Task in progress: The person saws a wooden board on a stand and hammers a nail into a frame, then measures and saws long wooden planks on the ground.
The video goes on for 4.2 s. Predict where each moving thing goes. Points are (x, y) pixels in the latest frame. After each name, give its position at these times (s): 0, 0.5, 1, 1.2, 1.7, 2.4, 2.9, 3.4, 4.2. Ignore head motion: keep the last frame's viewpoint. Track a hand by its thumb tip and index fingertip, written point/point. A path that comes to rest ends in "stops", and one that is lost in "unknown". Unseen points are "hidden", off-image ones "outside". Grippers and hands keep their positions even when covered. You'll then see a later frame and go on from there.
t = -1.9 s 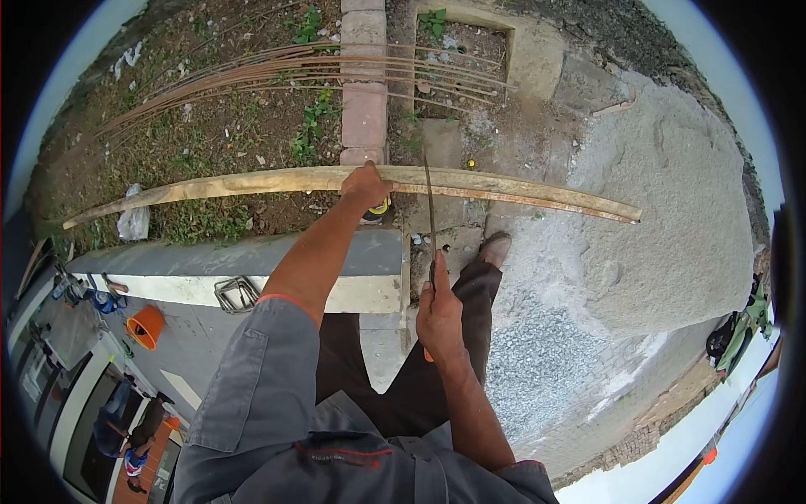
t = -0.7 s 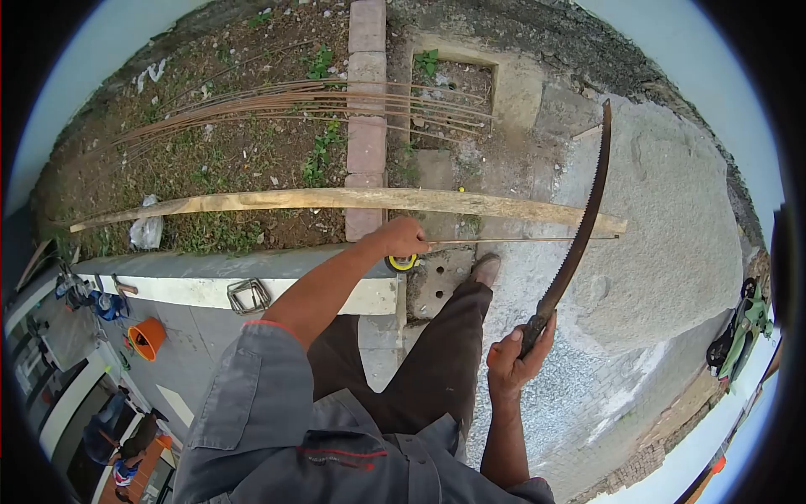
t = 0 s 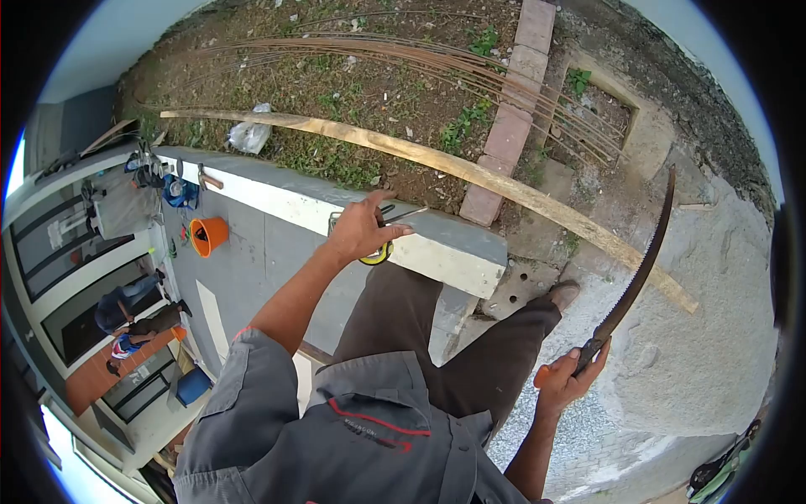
curved hand saw: (640, 277) (599, 273) (581, 283) (579, 280) (589, 270) (507, 449) (397, 499) (459, 433) (518, 368)
yellow tape measure: (374, 252) (305, 224) (301, 223) (301, 223) (301, 223) hidden hidden hidden hidden
long wooden plank: (409, 151) (409, 151) (472, 163) (484, 174) (410, 172) (228, 306) (236, 269) (233, 248) (216, 245)
left hand: (408, 230)/(388, 201) (304, 196)/(296, 204) (505, 195)/(521, 165) (507, 207)/(520, 187) (515, 227)/(542, 194) (454, 333)/(498, 281) (464, 335)/(499, 271) (468, 311)/(480, 264) (455, 317)/(462, 277)
right hand: (576, 354)/(603, 341) (556, 342)/(582, 327) (544, 343)/(570, 328) (547, 347)/(571, 333) (531, 373)/(572, 352) (431, 474)/(500, 483) (352, 503)/outside (388, 474)/(428, 478) (431, 437)/(475, 434)

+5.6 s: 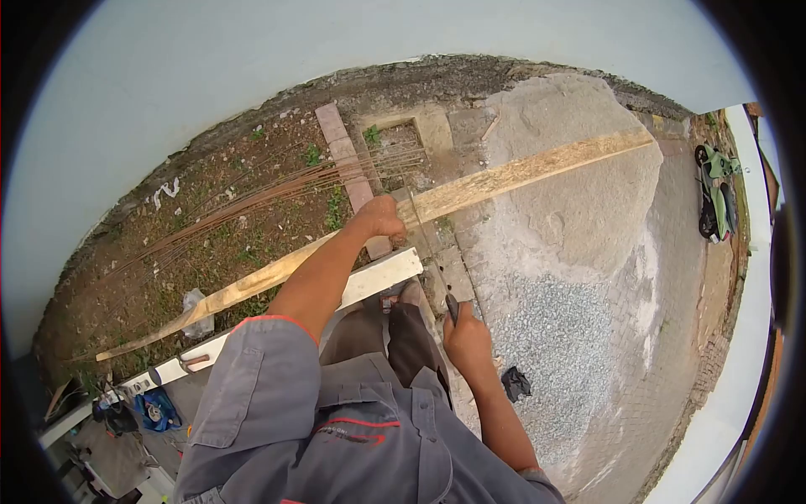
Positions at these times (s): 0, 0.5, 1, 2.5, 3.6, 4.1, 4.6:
curved hand saw: (435, 258) (414, 213) (414, 227) (406, 215) (414, 232) (412, 225) (416, 225)
long wooden plank: (305, 256) (300, 258) (303, 259) (285, 251) (260, 265) (285, 256) (248, 268)
left hand: (392, 243)/(382, 232) (389, 243)/(381, 232) (389, 234)/(385, 220) (379, 231)/(370, 221) (388, 227)/(383, 203) (385, 230)/(376, 204) (380, 214)/(372, 204)
right hand: (441, 311)/(454, 307) (421, 254)/(435, 253) (422, 283)/(437, 260) (415, 264)/(427, 260) (423, 279)/(436, 269) (418, 275)/(432, 273) (428, 283)/(442, 280)

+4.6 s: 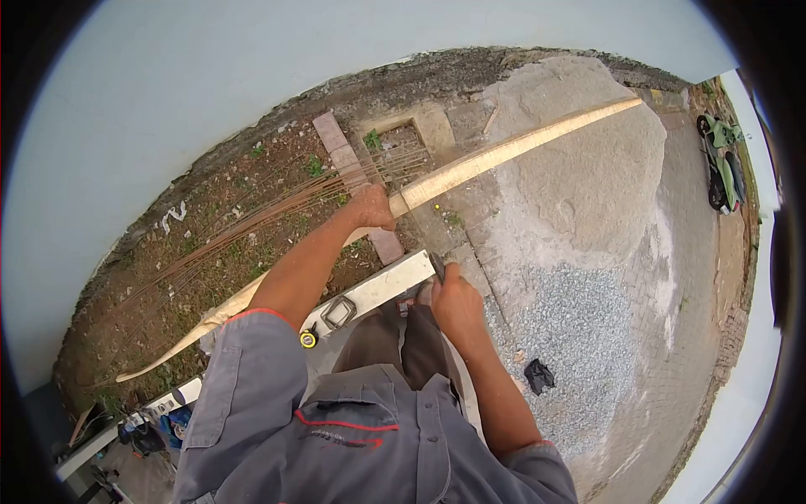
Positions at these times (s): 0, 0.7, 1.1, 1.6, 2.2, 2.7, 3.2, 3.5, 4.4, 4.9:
curved hand saw: (419, 231) (430, 273) (426, 274) (416, 250) (394, 213) (396, 226) (399, 224) (407, 223) (390, 205) (433, 218)
long wooden plank: (258, 287) (255, 281) (255, 292) (272, 264) (290, 263) (289, 265) (282, 267) (281, 260) (280, 270) (272, 268)
short wooden plank offcut: hidden hidden hidden hidden hidden (489, 157) (418, 221) stops
left hand: (384, 222)/(375, 212) (374, 212)/(362, 204) (372, 230)/(362, 221) (373, 222)/(368, 210) (369, 215)/(364, 201) (368, 221)/(362, 210) (363, 217)/(360, 205) (360, 212)/(355, 200) (366, 223)/(360, 205) (364, 224)/(357, 205)
right hand: (437, 288)/(451, 284) (444, 312)/(458, 308) (442, 322)/(455, 315) (429, 301)/(444, 298) (417, 272)/(426, 265) (412, 268)/(424, 261) (424, 282)/(435, 277) (433, 279)/(441, 277) (408, 252)/(419, 245) (448, 273)/(455, 265)

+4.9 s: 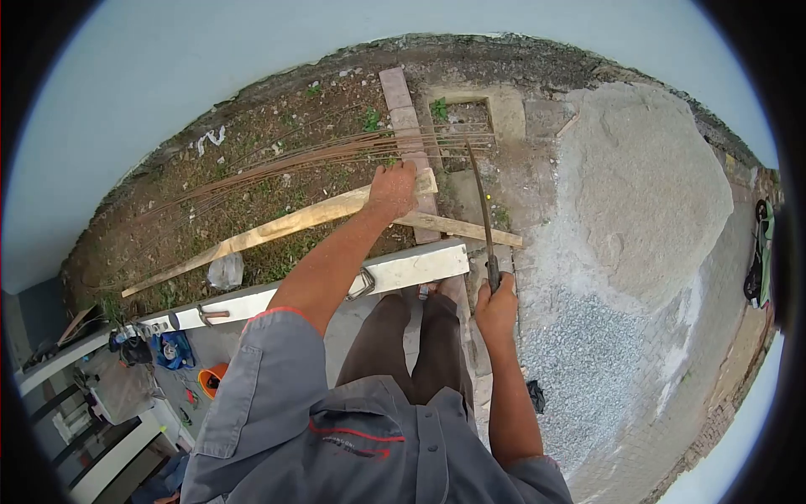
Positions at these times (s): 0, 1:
curved hand saw: (486, 220) (317, 238)
long wooden plank: (296, 222) (240, 233)
left hand: (408, 202)/(406, 179) (376, 369)/(376, 377)
right hand: (484, 286)/(495, 279) (374, 254)/(357, 235)

